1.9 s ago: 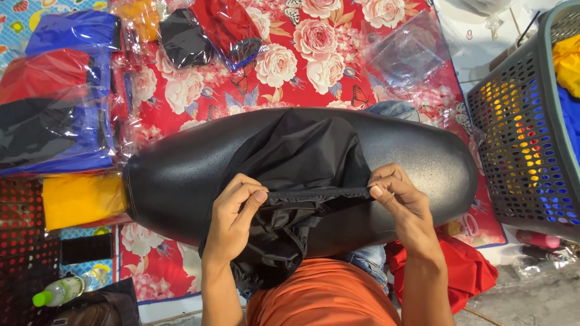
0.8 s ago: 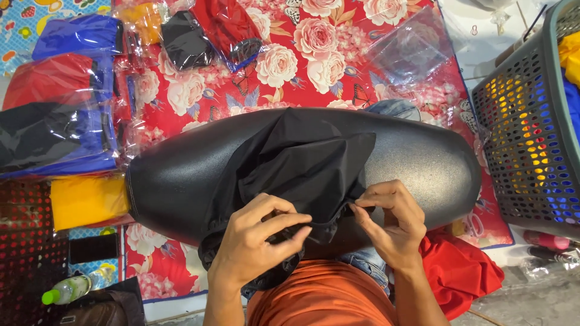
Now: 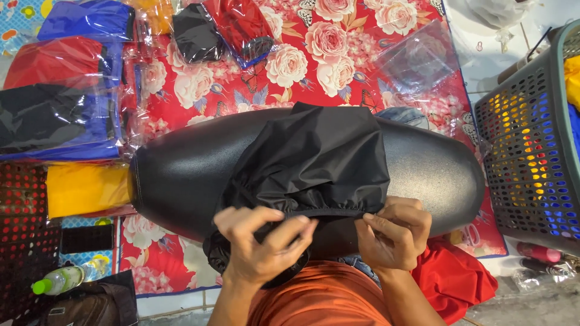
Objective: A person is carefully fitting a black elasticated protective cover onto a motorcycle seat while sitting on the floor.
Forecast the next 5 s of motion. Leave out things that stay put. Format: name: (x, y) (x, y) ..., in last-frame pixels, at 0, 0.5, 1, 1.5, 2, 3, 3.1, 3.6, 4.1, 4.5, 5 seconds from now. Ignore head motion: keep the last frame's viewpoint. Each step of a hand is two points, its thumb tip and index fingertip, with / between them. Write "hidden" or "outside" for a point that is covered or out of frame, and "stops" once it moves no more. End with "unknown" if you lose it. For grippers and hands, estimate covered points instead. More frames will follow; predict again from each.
black elasticated seat cover: (306, 177) (315, 173) (324, 182) (320, 186) (325, 193) (317, 201) (319, 200) (323, 199) (321, 196) (314, 195) (318, 193)
left hand: (305, 216)/(302, 216) (293, 205)/(303, 211) (280, 201)/(283, 200) (291, 192)/(293, 197) (264, 196)/(266, 202) (263, 195)/(270, 207) (267, 194)/(273, 206) (282, 193)/(285, 203) (277, 207)/(284, 207) (286, 213)/(282, 215) (288, 195)/(306, 199)
right hand: (366, 210)/(374, 224) (376, 201)/(383, 215) (369, 194)/(370, 193) (362, 195)/(367, 198) (401, 190)/(407, 199) (379, 186)/(372, 201) (382, 185)/(375, 202) (385, 187)/(376, 199) (359, 209)/(370, 213) (358, 209)/(366, 225) (356, 206)/(358, 216)

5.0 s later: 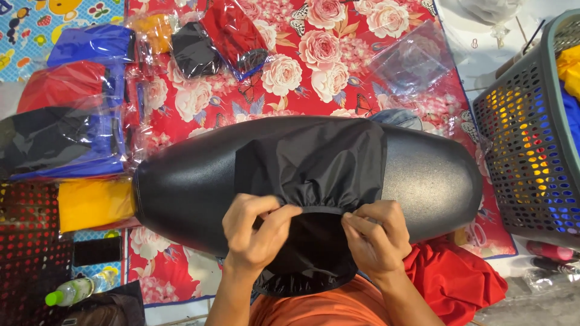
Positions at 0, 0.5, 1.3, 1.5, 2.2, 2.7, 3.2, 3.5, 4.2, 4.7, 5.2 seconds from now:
black elasticated seat cover: (310, 197) (318, 189) (277, 184) (271, 183) (302, 187) (299, 188) (283, 186) (289, 193) (300, 198) (301, 198) (288, 198)
left hand: (280, 200)/(296, 204) (319, 199)/(327, 201) (264, 194)/(265, 201) (259, 193)/(259, 202) (255, 205)/(256, 210) (265, 205)/(266, 200) (294, 217)/(283, 215) (280, 215)/(279, 208) (251, 184)/(255, 199) (266, 238)/(269, 237) (209, 224)/(204, 213)
right hand: (349, 209)/(351, 219) (336, 214)/(348, 215) (316, 214)/(322, 190) (336, 195)/(328, 191) (397, 177)/(399, 185) (366, 190)/(368, 186) (325, 210)/(312, 188) (344, 205)/(327, 203) (353, 182)/(348, 206) (383, 207)/(380, 213) (364, 212)/(365, 210)

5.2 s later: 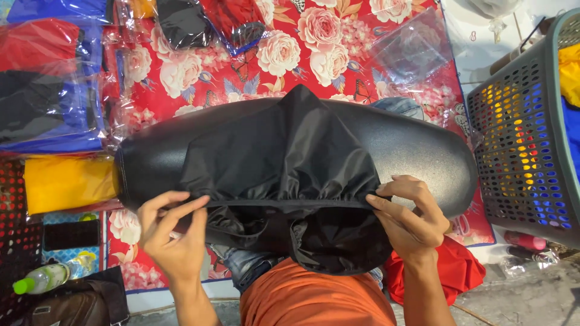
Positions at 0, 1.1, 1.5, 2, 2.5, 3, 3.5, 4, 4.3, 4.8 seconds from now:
black elasticated seat cover: (292, 186) (291, 179) (293, 179) (289, 179) (292, 180) (287, 178) (282, 179) (274, 174) (280, 177) (287, 180)
left hand: (206, 209)/(202, 198) (258, 197)/(263, 206) (243, 198)/(248, 205) (283, 207)/(281, 202) (252, 187)/(259, 203) (278, 204)/(277, 199) (255, 204)/(268, 203) (325, 193)/(333, 191) (297, 191)/(305, 192) (260, 193)/(261, 202)
right hand: (368, 202)/(371, 200) (408, 182)/(409, 190) (415, 183)/(419, 189) (366, 198)/(366, 190) (388, 179)/(386, 194) (372, 197)/(370, 192) (370, 198)/(377, 209) (356, 207)/(369, 212) (382, 196)/(388, 205) (422, 181)/(425, 196)

